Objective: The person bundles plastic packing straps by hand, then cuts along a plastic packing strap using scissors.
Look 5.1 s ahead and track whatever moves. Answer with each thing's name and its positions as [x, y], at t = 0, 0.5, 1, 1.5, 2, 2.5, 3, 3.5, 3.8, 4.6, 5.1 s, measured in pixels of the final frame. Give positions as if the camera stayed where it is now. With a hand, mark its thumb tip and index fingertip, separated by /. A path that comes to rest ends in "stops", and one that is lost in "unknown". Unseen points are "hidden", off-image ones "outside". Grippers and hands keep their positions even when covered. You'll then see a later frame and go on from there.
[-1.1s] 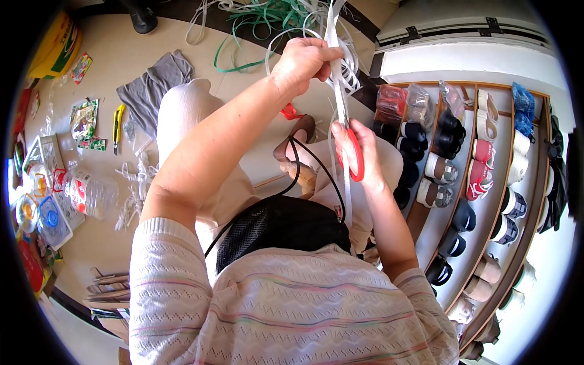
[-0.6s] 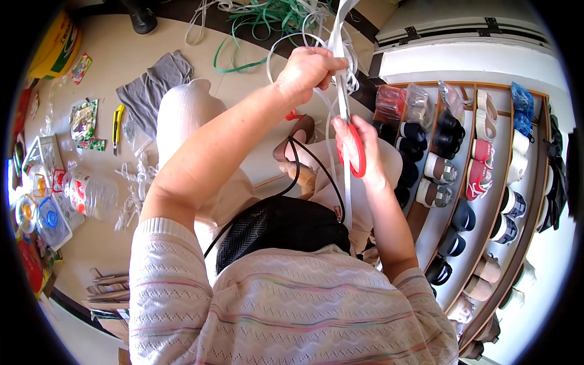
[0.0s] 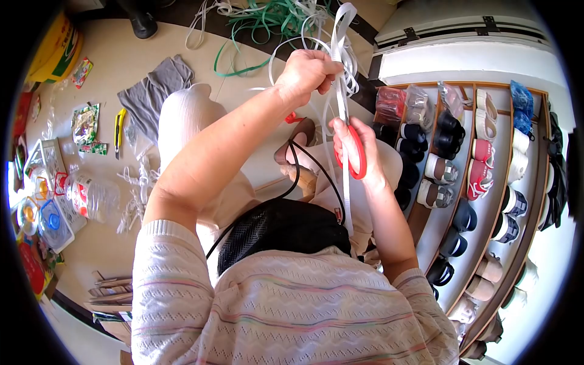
left hand: [343, 67]/[335, 72] [344, 64]/[338, 70] [341, 62]/[333, 67] [341, 65]/[334, 71] [340, 63]/[334, 70] [333, 56]/[328, 62] [336, 60]/[328, 67] [334, 58]/[327, 65] [330, 55]/[327, 65] [338, 66]/[331, 78] [343, 60]/[335, 62]
right hand: [336, 121]/[336, 134] [336, 120]/[332, 127] [336, 125]/[331, 132] [337, 123]/[330, 131] [335, 126]/[330, 134] [332, 127]/[329, 135] [333, 126]/[329, 134] [330, 129]/[328, 137] [331, 132]/[329, 140] [336, 122]/[331, 131] [337, 134]/[332, 142]

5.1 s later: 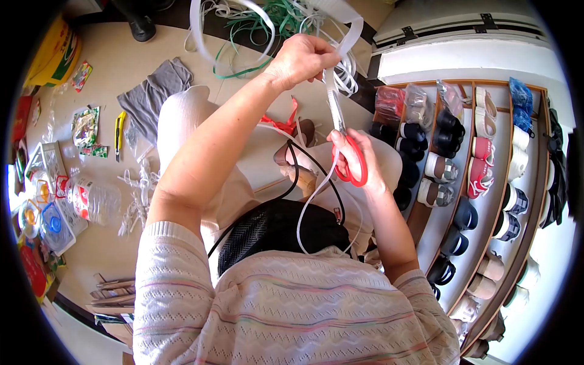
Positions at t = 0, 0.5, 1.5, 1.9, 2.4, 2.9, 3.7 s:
left hand: [339, 60]/[332, 63] [333, 51]/[329, 63] [330, 50]/[325, 60] [333, 55]/[327, 65] [339, 62]/[332, 72] [329, 48]/[324, 57] [336, 53]/[331, 61]

